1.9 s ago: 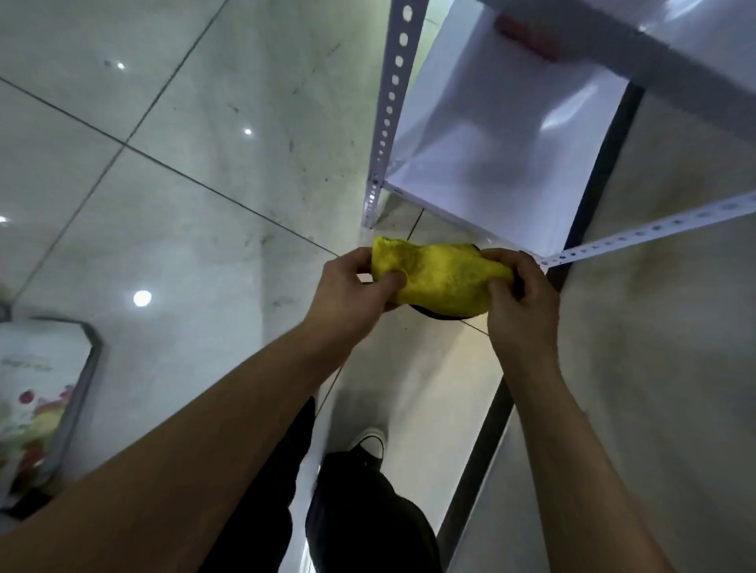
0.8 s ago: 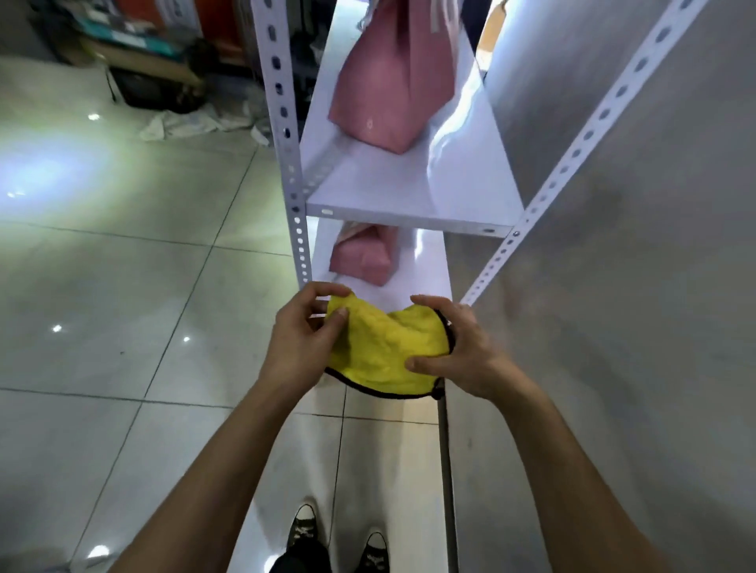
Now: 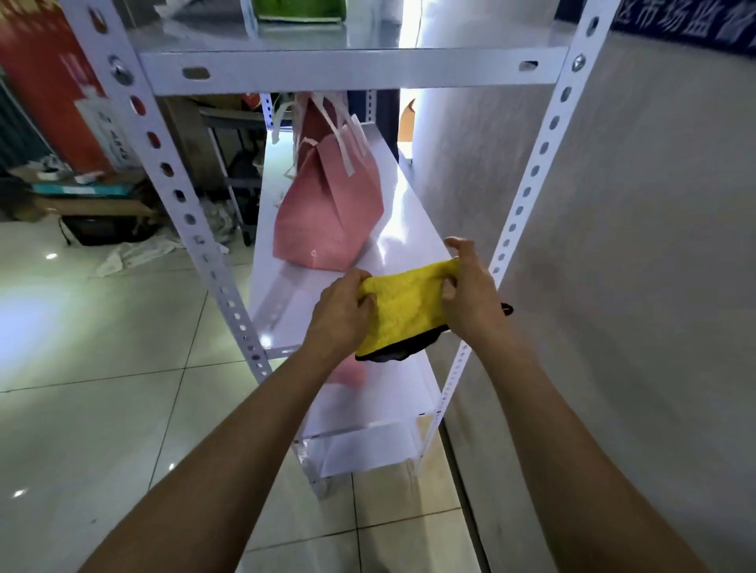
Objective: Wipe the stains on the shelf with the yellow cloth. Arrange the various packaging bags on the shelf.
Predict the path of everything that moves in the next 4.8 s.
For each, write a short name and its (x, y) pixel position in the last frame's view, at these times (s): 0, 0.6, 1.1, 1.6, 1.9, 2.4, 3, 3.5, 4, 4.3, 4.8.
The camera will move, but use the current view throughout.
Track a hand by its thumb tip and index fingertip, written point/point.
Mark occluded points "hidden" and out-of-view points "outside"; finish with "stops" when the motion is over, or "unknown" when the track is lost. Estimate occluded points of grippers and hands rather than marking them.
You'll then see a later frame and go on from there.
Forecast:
yellow cloth with black edge: (405, 310) (411, 283) (425, 277) (399, 294) stops
left hand: (369, 294)/(370, 280) (395, 320)/(398, 315) (390, 324)/(395, 308) (339, 351)/(346, 342) (243, 387)/(255, 376) (36, 414)/(58, 394) (5, 277)/(22, 269) (41, 203)/(53, 197) (86, 151)/(98, 148) (135, 136)/(145, 137) (185, 88)/(197, 89)
right hand: (452, 278)/(446, 240) (427, 292)/(424, 291) (428, 301)/(429, 283) (379, 338)/(373, 322) (296, 374)/(290, 358) (113, 400)/(109, 379) (70, 273)/(68, 259) (89, 200)/(89, 189) (119, 158)/(124, 150) (164, 146)/(170, 138) (204, 90)/(207, 81)

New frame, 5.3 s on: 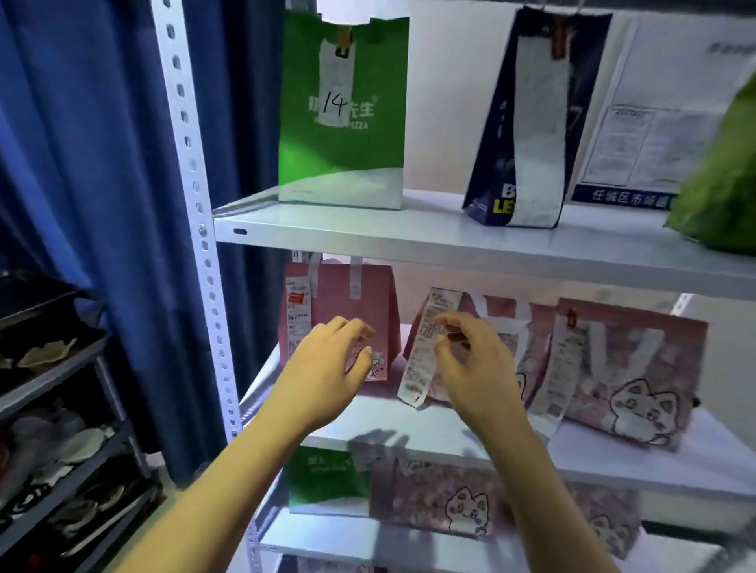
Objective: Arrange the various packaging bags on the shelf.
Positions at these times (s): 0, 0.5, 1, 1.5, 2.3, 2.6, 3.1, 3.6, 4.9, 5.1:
pink patterned cat bag marked 1: (496, 343) (496, 343) (496, 343) (477, 352) (472, 386) (418, 402) (334, 342) (309, 280) (293, 374) (283, 386)
green pizza bag marked 14: (343, 112) (343, 112) (343, 112) (343, 112) (343, 112) (343, 112) (343, 112) (343, 112) (447, 86) (493, 76)
left hand: (368, 345)/(373, 332) (382, 406)/(391, 397) (414, 423)/(420, 412) (420, 361)/(414, 352) (403, 375)/(418, 372) (327, 386)/(347, 384) (187, 327)/(206, 323) (162, 249)/(181, 240) (142, 356)/(164, 353) (132, 380)/(152, 374)
right hand: (441, 340)/(438, 317) (473, 426)/(472, 408) (511, 446)/(507, 429) (538, 373)/(545, 361) (549, 386)/(546, 383) (500, 399)/(495, 395) (410, 315)/(402, 315) (409, 133)/(408, 131) (563, 134)/(561, 130) (630, 152)/(639, 142)

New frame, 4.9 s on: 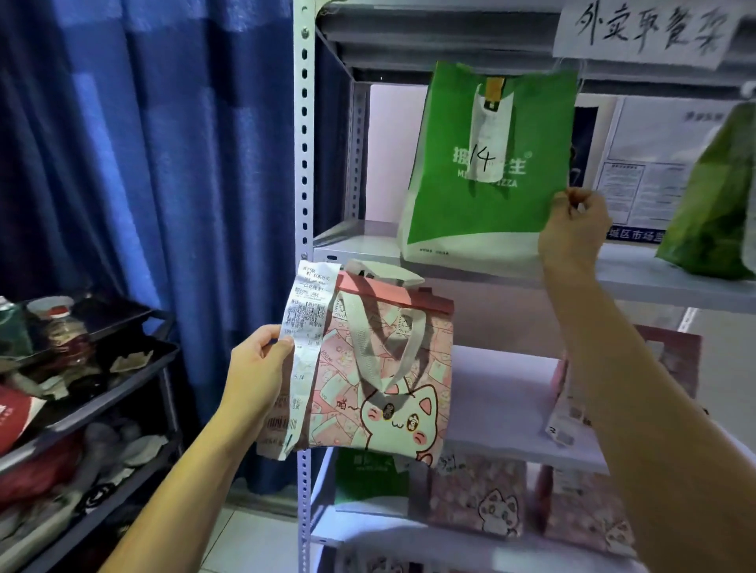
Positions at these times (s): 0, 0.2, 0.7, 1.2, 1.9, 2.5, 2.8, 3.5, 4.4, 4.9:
pink patterned cat bag marked 1: (369, 366) (359, 378) (369, 407) (382, 416) (420, 413) (433, 416) (447, 402) (464, 257) (443, 158) (425, 183)
green pizza bag marked 14: (490, 168) (523, 168) (563, 314) (579, 407) (519, 369) (504, 358) stops
left hand: (286, 340)/(301, 338) (278, 356)/(292, 352) (298, 383)/(312, 378) (310, 404)/(326, 399) (354, 406)/(363, 402) (370, 408)/(381, 402) (379, 390)/(392, 383) (361, 251)/(382, 237) (356, 207)/(360, 180) (351, 220)/(354, 203)
right hand: (567, 196)/(565, 194) (608, 210)/(612, 205) (665, 361)/(668, 363) (656, 452)/(653, 448) (567, 398)/(566, 388) (548, 386)/(548, 383) (550, 380)/(547, 371) (555, 247)/(539, 257) (516, 138)/(509, 141) (480, 200)/(472, 193)

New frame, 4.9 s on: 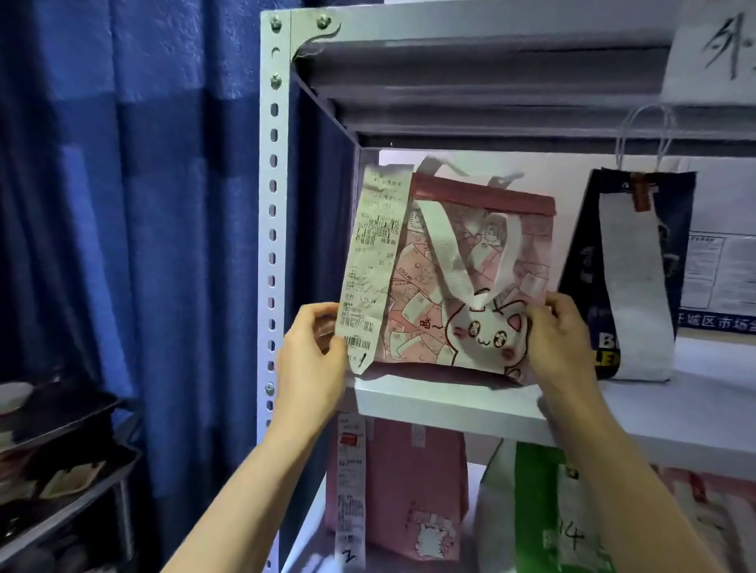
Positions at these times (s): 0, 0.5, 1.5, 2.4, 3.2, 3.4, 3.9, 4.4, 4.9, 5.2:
pink patterned cat bag marked 1: (451, 278) (441, 270) (428, 270) stops
plain pink bag marked 2: (399, 490) (399, 490) (399, 490) (399, 471) (399, 549) outside outside outside outside outside
navy paper bag with long receipt: (628, 274) (628, 274) (628, 274) (628, 274) (628, 274) (628, 274) (628, 274) (628, 274) (628, 274) (574, 263)
left hand: (342, 333)/(347, 309) (344, 333)/(342, 299) (287, 550)/(319, 499) (337, 512)/(323, 486) outside/(313, 547) outside outside (661, 455)/(671, 437) (624, 315)/(583, 296) (607, 300)/(553, 287)
right hand: (535, 302)/(521, 292) (507, 316)/(498, 304) (505, 530)/(490, 501) (444, 529)/(466, 484) outside outside outside outside outside outside

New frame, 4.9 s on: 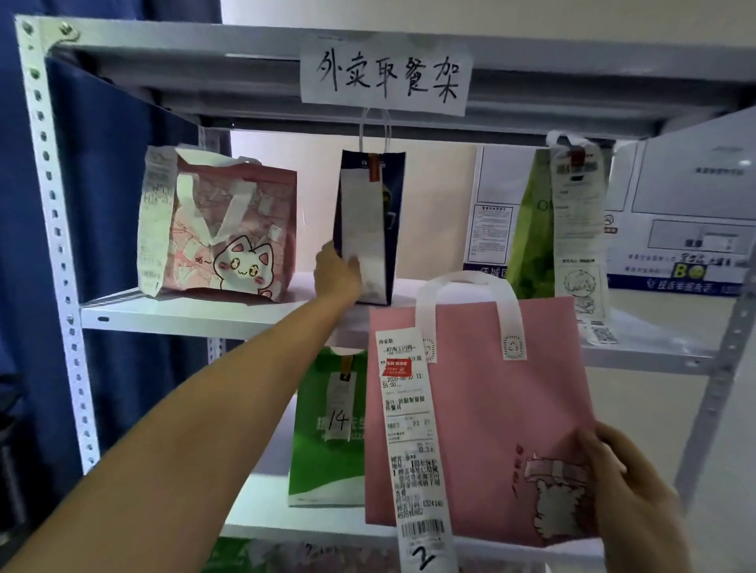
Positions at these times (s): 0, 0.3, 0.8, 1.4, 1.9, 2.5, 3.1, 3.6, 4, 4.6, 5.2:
plain pink bag marked 2: (478, 423) (480, 413) (477, 419) (531, 450) (553, 394) (460, 251) (410, 241) (400, 232) (396, 256) stops
navy paper bag with long receipt: (370, 227) (366, 225) (374, 225) (328, 233) (232, 394) (236, 490) (250, 466) (252, 457) (254, 472) (207, 476) (201, 420)
left hand: (351, 255)/(334, 244) (349, 246)/(322, 239) (340, 245)/(338, 240) (272, 259)/(278, 257) (145, 416)/(149, 411) (159, 497)/(166, 497) (185, 477)/(196, 473) (196, 473)/(205, 467) (196, 493)/(205, 487) (157, 499)/(168, 495) (158, 445)/(171, 436)
right hand: (579, 427)/(576, 430) (584, 426)/(577, 421) (584, 434)/(572, 427) (709, 520)/(688, 510) outside/(744, 492) (571, 278)/(557, 258) (476, 257)/(463, 247) (455, 249)/(447, 247) (428, 318)/(440, 298) (229, 488)/(224, 478) (229, 436)/(223, 422)

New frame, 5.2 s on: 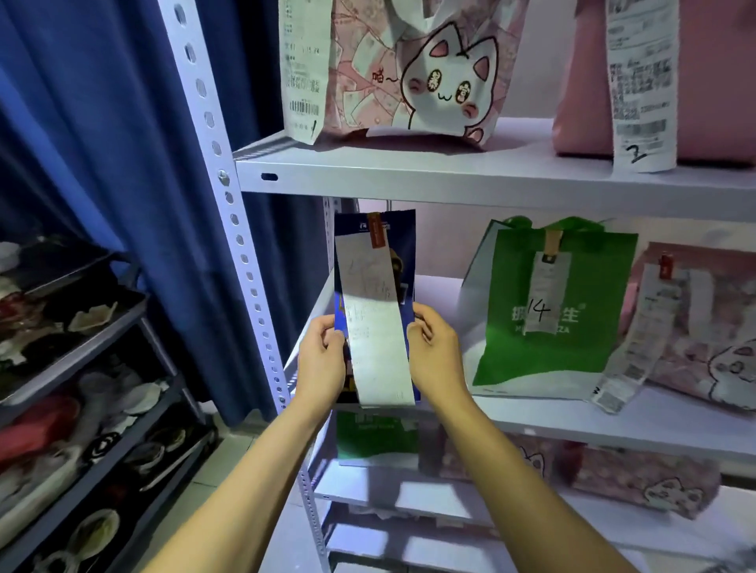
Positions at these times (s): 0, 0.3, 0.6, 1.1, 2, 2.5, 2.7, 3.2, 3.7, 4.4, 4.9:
green pizza bag marked 14: (550, 310) (550, 310) (550, 310) (550, 310) (540, 314) (556, 307) (565, 305) (578, 307) stops
navy paper bag with long receipt: (376, 307) (382, 287) (364, 285) (360, 284) stops
pink patterned cat bag marked 3: (699, 325) (699, 325) (699, 325) (699, 325) (699, 325) (699, 325) (699, 325) (699, 325) (692, 327) outside outside
left hand: (337, 334)/(349, 325) (336, 316)/(347, 297) (327, 314)/(338, 290) (330, 319)/(331, 302) (476, 385)/(479, 355) (503, 368)/(489, 345) (504, 374)/(504, 366) (610, 413)/(632, 409) (656, 382)/(669, 372) outside outside
right hand: (415, 327)/(402, 311) (411, 315)/(400, 293) (395, 302)/(385, 301) (395, 317)/(386, 311) (584, 385)/(607, 359) (586, 370)/(595, 341) (607, 387)/(599, 364) outside outside outside outside

